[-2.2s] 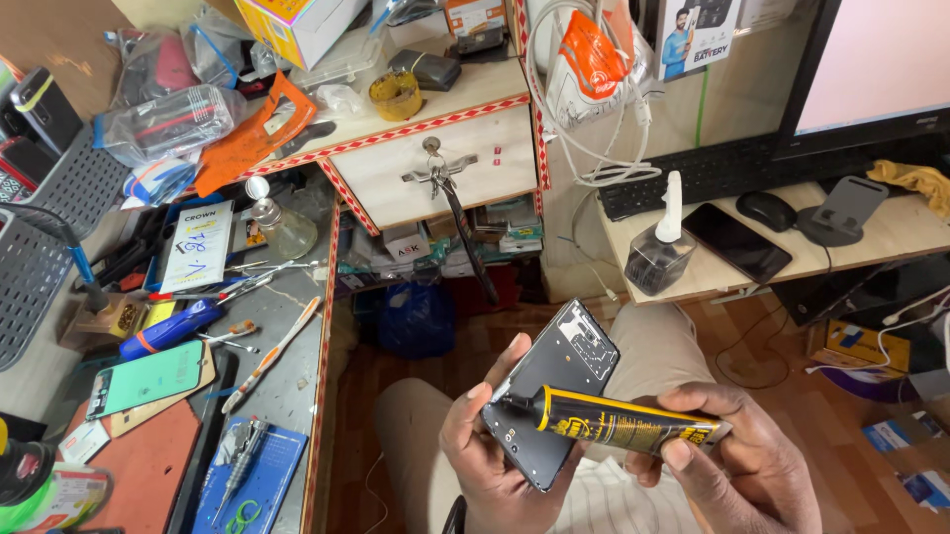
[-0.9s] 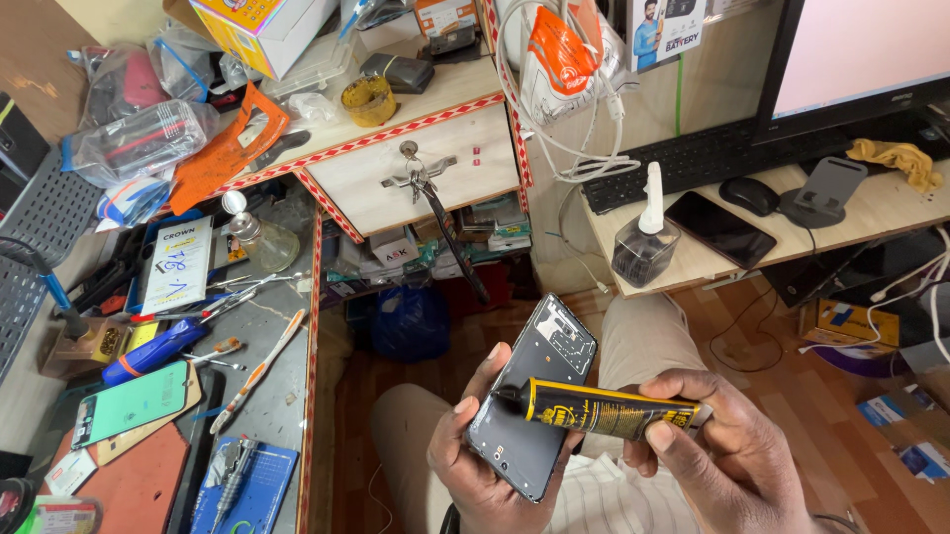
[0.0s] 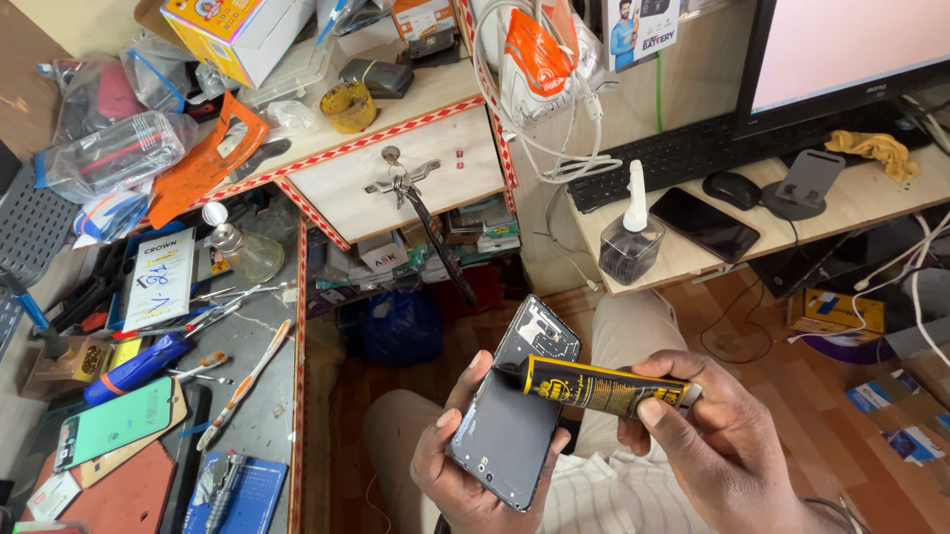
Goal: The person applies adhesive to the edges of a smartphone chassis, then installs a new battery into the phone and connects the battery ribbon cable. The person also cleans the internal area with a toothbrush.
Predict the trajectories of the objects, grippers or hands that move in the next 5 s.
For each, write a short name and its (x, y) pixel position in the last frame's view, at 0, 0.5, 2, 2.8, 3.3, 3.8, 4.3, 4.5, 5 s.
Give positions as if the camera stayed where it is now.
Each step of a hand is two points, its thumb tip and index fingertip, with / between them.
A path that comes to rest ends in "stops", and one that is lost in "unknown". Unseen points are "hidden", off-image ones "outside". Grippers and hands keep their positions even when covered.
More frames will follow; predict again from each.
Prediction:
black smartphone chassis: (512, 403) (511, 403) (512, 407) (512, 405) (513, 404) (513, 405) (485, 422) (495, 431) (506, 432)
black and yellow adhesive tube: (600, 390) (597, 389) (608, 355) (614, 347) (617, 338) (625, 332) (621, 374) (603, 376) (595, 379)
left hand: (569, 439)/(464, 410) (566, 437)/(458, 415) (557, 437)/(466, 417) (563, 437)/(465, 415) (564, 429)/(464, 408) (548, 427)/(463, 406) (425, 444)/(493, 362) (446, 467)/(501, 374) (462, 466)/(507, 376)
right hand: (660, 412)/(644, 374) (657, 410)/(639, 374) (662, 379)/(650, 350) (663, 370)/(652, 341) (664, 362)/(654, 333) (670, 361)/(662, 327) (670, 402)/(671, 362) (653, 407)/(652, 364) (652, 405)/(646, 365)

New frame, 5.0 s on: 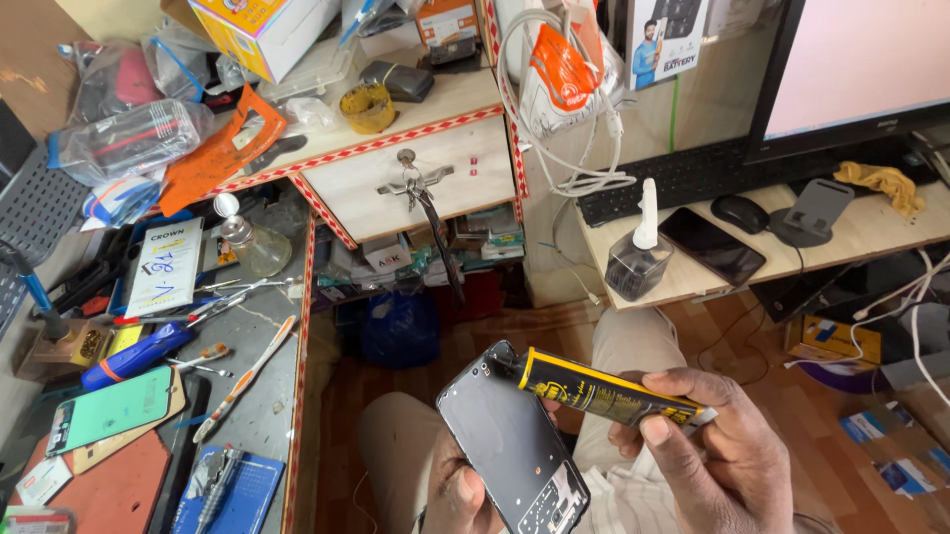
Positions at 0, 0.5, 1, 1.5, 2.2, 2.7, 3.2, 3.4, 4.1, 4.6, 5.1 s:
black and yellow adhesive tube: (604, 395) (620, 379) (590, 416) (597, 409) (604, 393) (617, 386) (581, 406) (577, 409) (589, 406) (590, 412) (588, 426)
left hand: (468, 474)/(514, 386) (466, 475)/(514, 379) (475, 477)/(522, 420) (475, 477)/(525, 418) (473, 465)/(530, 394) (465, 465)/(526, 395) (474, 465)/(529, 408) (475, 459)/(527, 412) (449, 444)/(553, 417) (448, 436)/(545, 440) (446, 429)/(539, 433)
right hand: (660, 424)/(656, 383) (668, 411)/(667, 371) (654, 443)/(649, 404) (657, 438)/(651, 396) (658, 424)/(655, 382) (667, 419)/(665, 383) (641, 436)/(638, 395) (636, 436)/(634, 398) (646, 432)/(642, 393) (649, 437)/(644, 396) (647, 442)/(640, 412)

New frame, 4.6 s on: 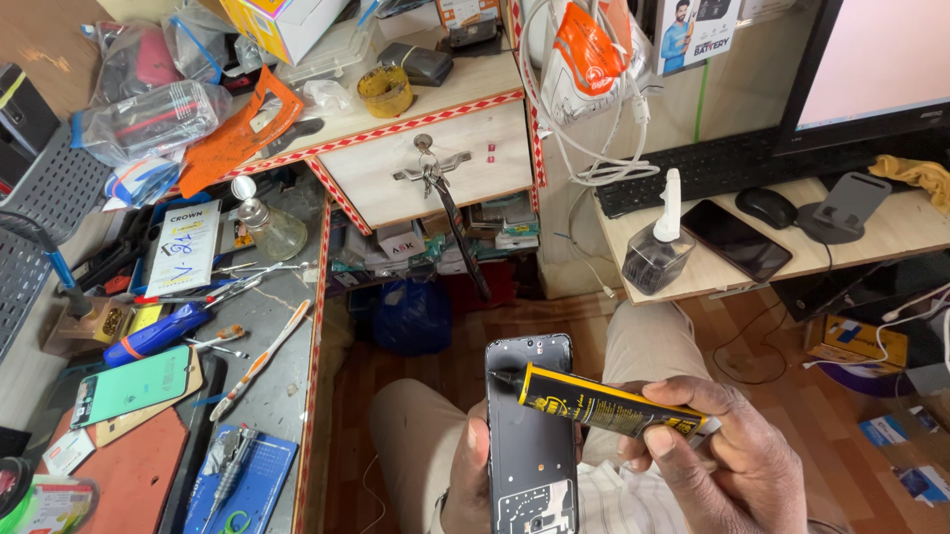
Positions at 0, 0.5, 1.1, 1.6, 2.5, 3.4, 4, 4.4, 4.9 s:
black smartphone chassis: (531, 442) (526, 440) (523, 436) (521, 421) (516, 413) (474, 406) (413, 389) (461, 391) (399, 406)
black and yellow adhesive tube: (606, 406) (603, 420) (600, 437) (604, 456) (602, 491) (632, 473) (740, 272) (733, 299) (600, 255)
left hand: (461, 425)/(559, 432) (458, 418)/(553, 426) (455, 404)/(556, 383) (453, 398)/(553, 377) (446, 388)/(549, 369) (414, 392)/(505, 359) (353, 399)/(421, 336) (406, 391)/(460, 363) (331, 421)/(390, 374)
right hand: (667, 435)/(662, 392) (664, 439)/(658, 408) (662, 450)/(658, 424) (664, 463)/(658, 439) (658, 493)/(650, 466) (724, 462)/(694, 429) (759, 253)/(753, 249) (659, 278)/(663, 264) (560, 288)/(552, 270)

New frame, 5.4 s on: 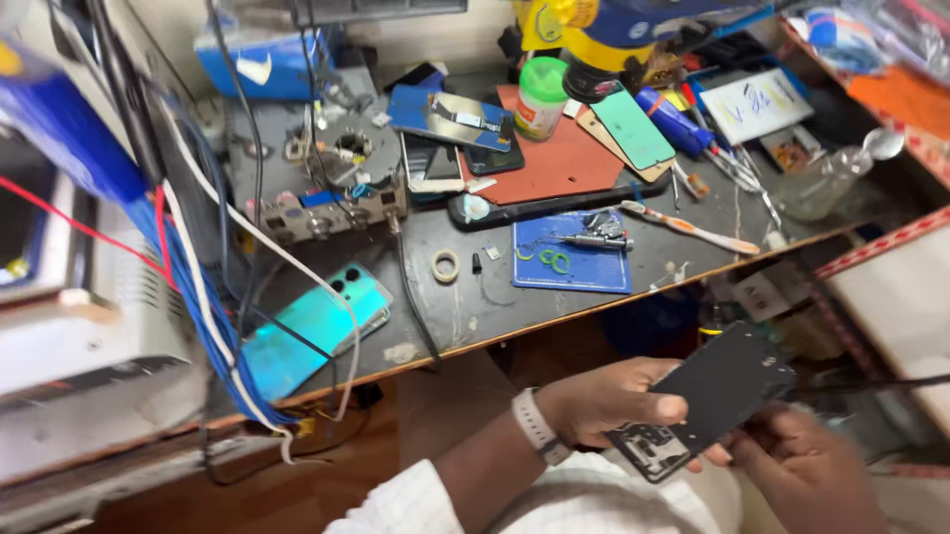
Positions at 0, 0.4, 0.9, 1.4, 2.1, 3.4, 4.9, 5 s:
black smartphone chassis: (701, 400) (760, 413) (696, 418) outside outside outside outside outside
black and yellow adhesive tube: (715, 329) (732, 331) (684, 332) (846, 525) outside outside outside outside
small black tube cap: (477, 263) (477, 263) (662, 358) outside outside outside outside outside
left hand: (674, 406)/(714, 404) (669, 518)/(727, 443) outside/(740, 422) outside outside outside outside outside
right hand: (722, 443)/(716, 416) (573, 310)/(582, 280) (529, 257)/(527, 241) outside outside outside outside outside

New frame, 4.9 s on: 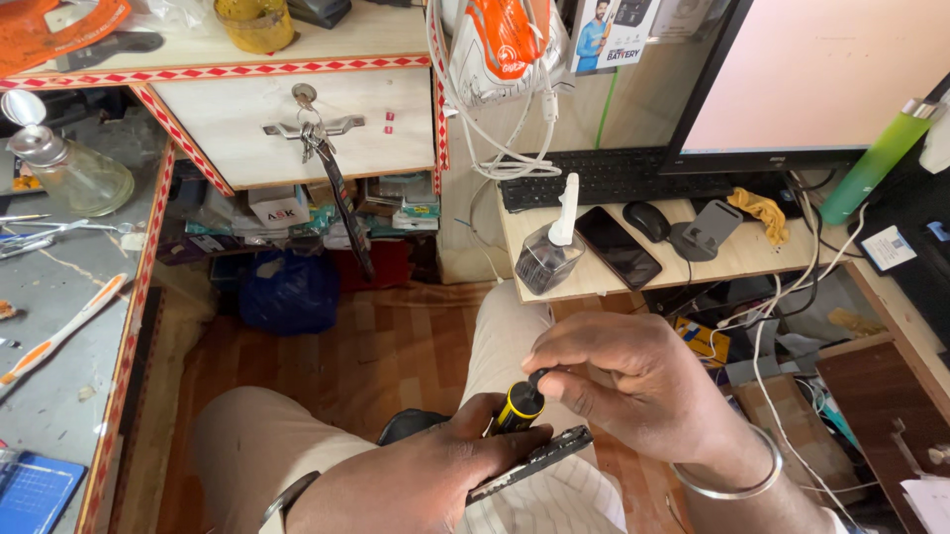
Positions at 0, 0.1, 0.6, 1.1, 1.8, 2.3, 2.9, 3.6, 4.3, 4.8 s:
black smartphone chassis: (530, 461) (530, 461) (509, 448) (489, 416) (309, 386) (84, 511) outside outside (339, 391) (376, 423)
black and yellow adhesive tube: (518, 411) (515, 408) (521, 392) (584, 360) hidden hidden hidden hidden (559, 290) (559, 290)
small black tube cap: (539, 377) (536, 371) (506, 365) hidden hidden hidden hidden hidden hidden hidden
replacement phone screen with green backing: outside outside outside outside outside outside outside (189, 309) (608, 364) (508, 418)
left hand: (511, 517)/(542, 441) (512, 520)/(544, 436) (499, 518)/(529, 456) (443, 461)/(516, 398) (218, 379)/(319, 332) outside/(54, 444) outside outside (268, 380)/(348, 334) (311, 439)/(403, 366)
right hand: (545, 385)/(539, 366) (535, 386)/(534, 364) (563, 336)/(552, 320) (598, 380)/(581, 368) (561, 297)/(564, 281) (119, 338)/(104, 313) outside (242, 268)/(208, 287) (618, 338)/(603, 335) (522, 464)/(513, 392)

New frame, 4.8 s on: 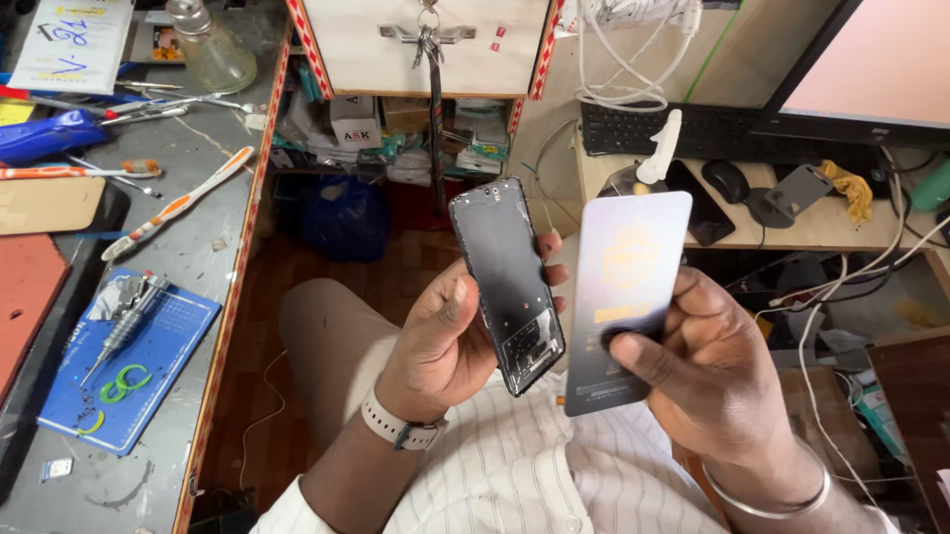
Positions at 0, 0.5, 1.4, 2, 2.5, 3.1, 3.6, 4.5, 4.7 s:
black smartphone chassis: (506, 285) (494, 280) (502, 283) (496, 282) (490, 272) (488, 271) (488, 295) (478, 298) (478, 301)
replacement phone screen with green backing: (623, 301) (569, 291) (578, 290) (562, 291) (556, 285) (537, 286) (526, 284) (510, 285) (510, 285)
right hand: (631, 343)/(626, 283) (580, 330)/(575, 277) (587, 323)/(581, 272) (573, 327)/(570, 284) (565, 325)/(566, 281) (552, 318)/(554, 257) (542, 388)/(573, 230) (576, 322)/(570, 295) (574, 314)/(544, 331)

